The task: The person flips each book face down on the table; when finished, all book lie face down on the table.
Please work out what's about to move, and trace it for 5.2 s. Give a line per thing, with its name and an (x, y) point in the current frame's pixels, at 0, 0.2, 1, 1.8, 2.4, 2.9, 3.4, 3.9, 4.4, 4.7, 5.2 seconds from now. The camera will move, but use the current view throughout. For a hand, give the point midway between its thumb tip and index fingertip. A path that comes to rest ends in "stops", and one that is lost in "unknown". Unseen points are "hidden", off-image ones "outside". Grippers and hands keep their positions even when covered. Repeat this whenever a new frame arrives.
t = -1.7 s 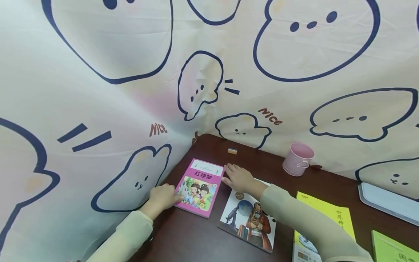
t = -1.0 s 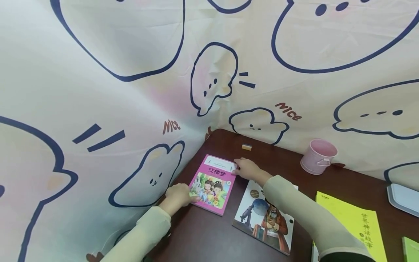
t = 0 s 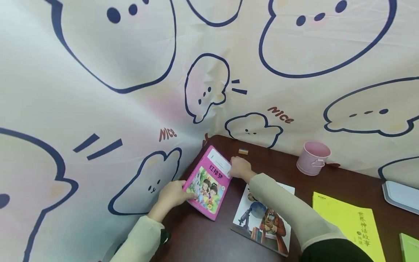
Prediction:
pink book: (209, 183) (203, 178) (203, 173) (209, 184) (210, 188) stops
white illustrated book: (265, 217) (265, 217) (265, 217) (265, 217) (265, 217) (265, 217) (265, 217) (265, 217) (265, 217) (269, 212) (269, 208)
left hand: (189, 192) (187, 183) (195, 176) (213, 198) (201, 204) (201, 204) (205, 204) (234, 212) (239, 226) (239, 228) (241, 216)
right hand: (226, 170) (218, 170) (205, 147) (226, 169) (228, 172) (227, 172) (235, 170) (272, 180) (277, 188) (277, 186) (276, 185)

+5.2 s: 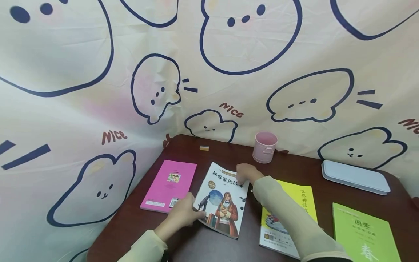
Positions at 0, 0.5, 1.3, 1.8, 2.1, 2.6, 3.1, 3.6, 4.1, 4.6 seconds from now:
white illustrated book: (222, 199) (206, 187) (208, 182) (206, 178) (212, 185) (217, 195) stops
left hand: (196, 209) (191, 191) (200, 201) (198, 199) (209, 203) (215, 217) (207, 222) (209, 221) (209, 220) (242, 221)
right hand: (233, 176) (214, 170) (211, 151) (208, 151) (221, 152) (232, 170) (234, 175) (234, 174) (235, 174) (265, 173)

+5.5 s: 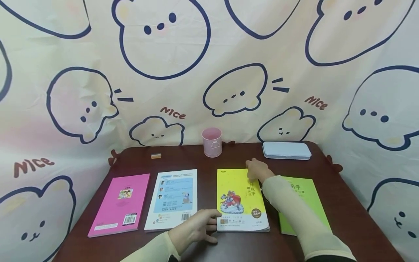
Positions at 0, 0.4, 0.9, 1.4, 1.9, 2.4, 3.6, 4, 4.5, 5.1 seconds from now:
yellow book: (240, 199) (241, 198) (237, 196) (227, 190) (218, 183) (214, 181) (226, 191) (233, 191) stops
left hand: (214, 214) (215, 214) (215, 208) (204, 192) (202, 186) (206, 192) (222, 222) (221, 227) (221, 224) (222, 222)
right hand: (244, 172) (244, 170) (246, 169) (240, 168) (227, 169) (215, 159) (237, 164) (242, 166) stops

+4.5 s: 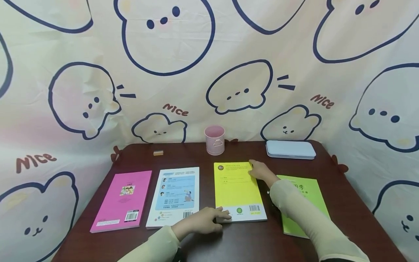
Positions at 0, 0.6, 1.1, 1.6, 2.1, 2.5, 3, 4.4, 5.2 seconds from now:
green book: (304, 205) (304, 205) (304, 205) (304, 205) (304, 205) (306, 205) (303, 206) (283, 185) (296, 179)
left hand: (223, 224) (224, 221) (268, 209) (281, 216) (280, 216) (280, 215) (280, 218) (281, 196) (301, 201)
right hand: (245, 165) (247, 163) (293, 168) (300, 180) (302, 180) (301, 179) (303, 178) (278, 168) (293, 155)

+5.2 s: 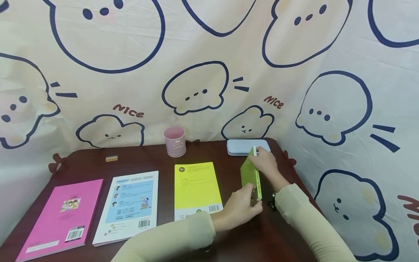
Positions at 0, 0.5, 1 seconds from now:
green book: (251, 177) (262, 187) hidden
left hand: (255, 198) (251, 220) unknown
right hand: (249, 154) (265, 162) unknown

